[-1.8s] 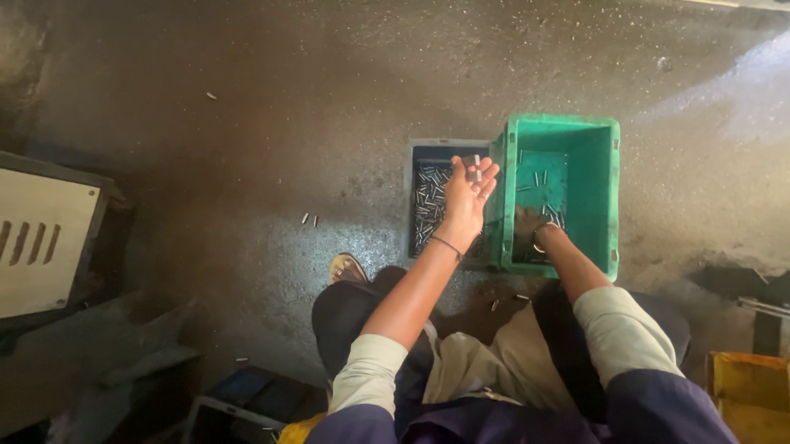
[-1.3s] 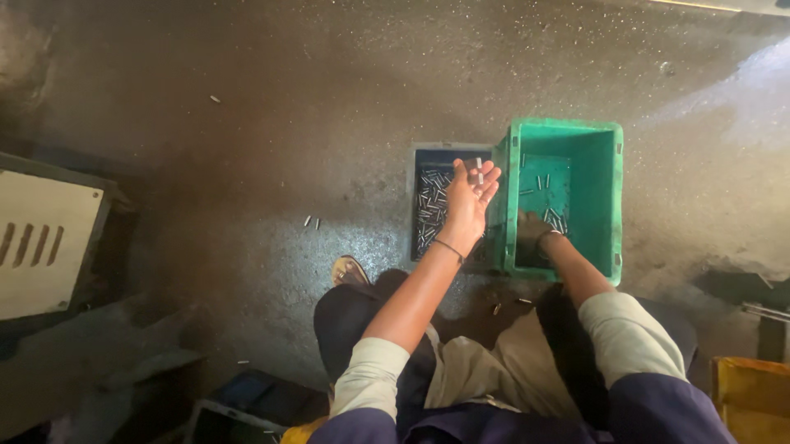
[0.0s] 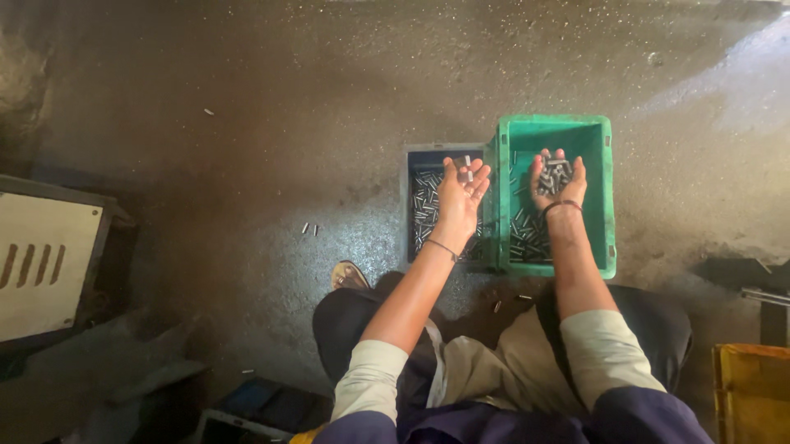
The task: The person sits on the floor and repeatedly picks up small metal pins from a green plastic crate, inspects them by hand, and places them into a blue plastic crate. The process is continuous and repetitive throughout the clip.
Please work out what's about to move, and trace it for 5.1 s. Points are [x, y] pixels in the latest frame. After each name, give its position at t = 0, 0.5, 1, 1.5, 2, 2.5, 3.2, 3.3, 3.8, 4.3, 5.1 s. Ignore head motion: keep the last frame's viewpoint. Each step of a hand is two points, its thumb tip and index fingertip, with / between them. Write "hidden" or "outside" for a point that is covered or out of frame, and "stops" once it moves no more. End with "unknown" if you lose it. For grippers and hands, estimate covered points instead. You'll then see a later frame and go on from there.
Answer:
small flat metal gauge: [464, 170] [478, 160] [465, 158] [473, 162] [486, 166] [480, 172] [470, 176] [468, 177] [440, 172] [459, 171] [460, 166]
handful of small metal pins: [554, 176] [511, 180] [473, 194] [473, 196] [484, 199] [475, 205] [466, 210] [464, 212] [445, 202] [459, 203] [460, 198]
left hand: [446, 163]/[468, 169] [462, 168]/[486, 160] [452, 161]/[470, 160] [455, 161]/[481, 169] [469, 160]/[498, 168] [462, 163]/[491, 170] [453, 167]/[491, 168] [451, 168]/[487, 172] [423, 162]/[451, 175] [440, 168]/[467, 181] [439, 161]/[465, 173]
right hand: [582, 157]/[561, 152] [547, 156]/[526, 162] [499, 170]/[481, 178] [511, 164]/[507, 144] [513, 166]/[505, 162] [497, 173]/[494, 171] [487, 177]/[479, 180] [485, 176]/[476, 180] [480, 187]/[474, 188] [477, 181]/[478, 167] [473, 200]/[474, 188]

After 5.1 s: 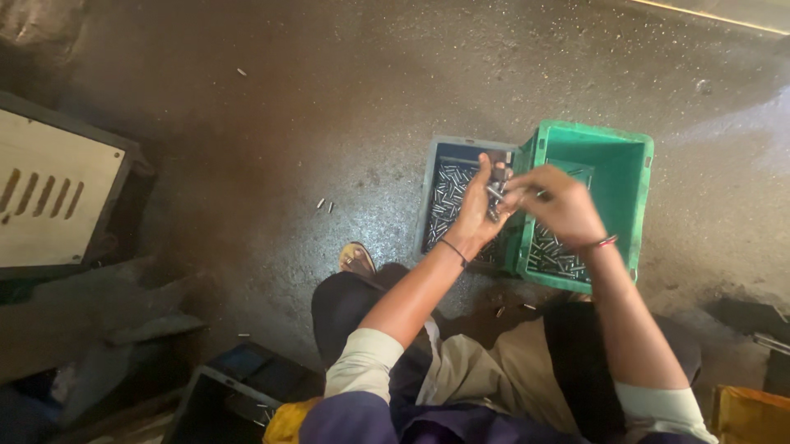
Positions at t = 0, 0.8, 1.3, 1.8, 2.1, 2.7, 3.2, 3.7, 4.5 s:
small flat metal gauge: [502, 163] [518, 171] [504, 163] [515, 168] [517, 169] [484, 160] [495, 166] [502, 167] [490, 162]
left hand: [482, 154]/[506, 171] [500, 161]/[532, 174] [482, 160]/[505, 172] [497, 159]/[527, 175] [502, 157]/[535, 168] [467, 153]/[491, 169] [478, 165]/[497, 173] [485, 158]/[513, 183] [471, 154]/[489, 171]
right hand: [513, 199]/[516, 187] [531, 178]/[529, 172] [506, 203]/[514, 188] [543, 180]/[543, 168] [533, 179]/[527, 172] [502, 212]/[510, 195] [501, 194]/[500, 186] [530, 172]/[518, 176] [526, 175]/[518, 183]

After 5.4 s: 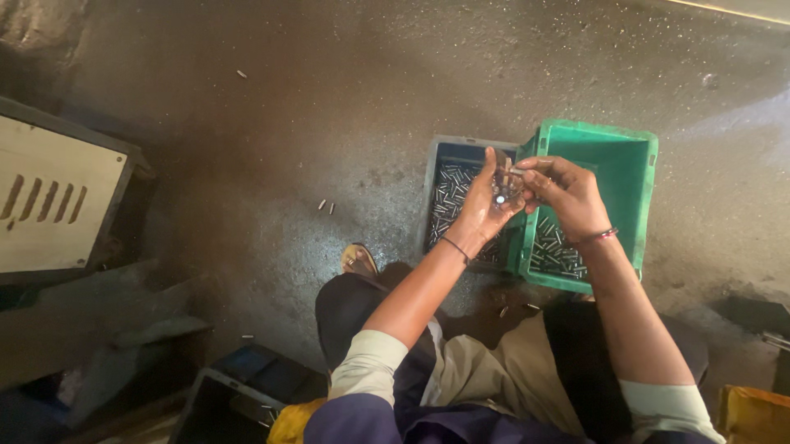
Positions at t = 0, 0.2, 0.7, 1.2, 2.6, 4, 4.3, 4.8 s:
small flat metal gauge: [502, 164] [504, 165] [506, 165] [485, 157] [499, 164] [486, 163] [490, 165] [498, 161]
handful of small metal pins: [505, 191] [505, 192] [505, 194] [491, 184] [505, 192] [487, 190] [492, 191] [498, 188]
left hand: [486, 151]/[516, 174] [487, 153]/[517, 175] [489, 155]/[516, 175] [466, 153]/[489, 165] [485, 155]/[515, 167] [470, 152]/[487, 165] [475, 153]/[501, 161] [481, 147]/[508, 156]
right hand: [529, 176]/[521, 166] [528, 175]/[519, 168] [522, 175]/[518, 171] [495, 197]/[505, 181] [515, 175]/[513, 169] [502, 180]/[509, 168] [513, 174]/[508, 163] [521, 163]/[515, 160]

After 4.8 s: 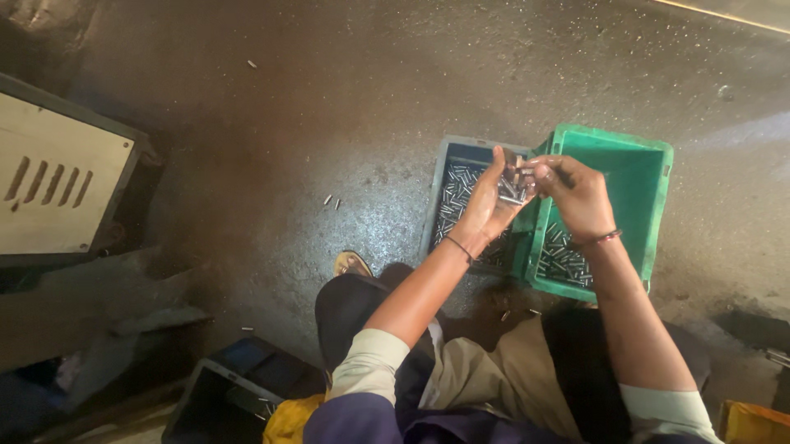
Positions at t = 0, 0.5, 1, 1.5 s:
small flat metal gauge: [512, 164] [498, 158] [495, 158] [509, 168]
left hand: [496, 149]/[522, 160] [480, 144]/[499, 160] [478, 147]/[499, 162] [496, 149]/[517, 162]
right hand: [537, 168]/[531, 164] [546, 167]/[533, 175] [517, 203]/[504, 185] [529, 177]/[522, 167]

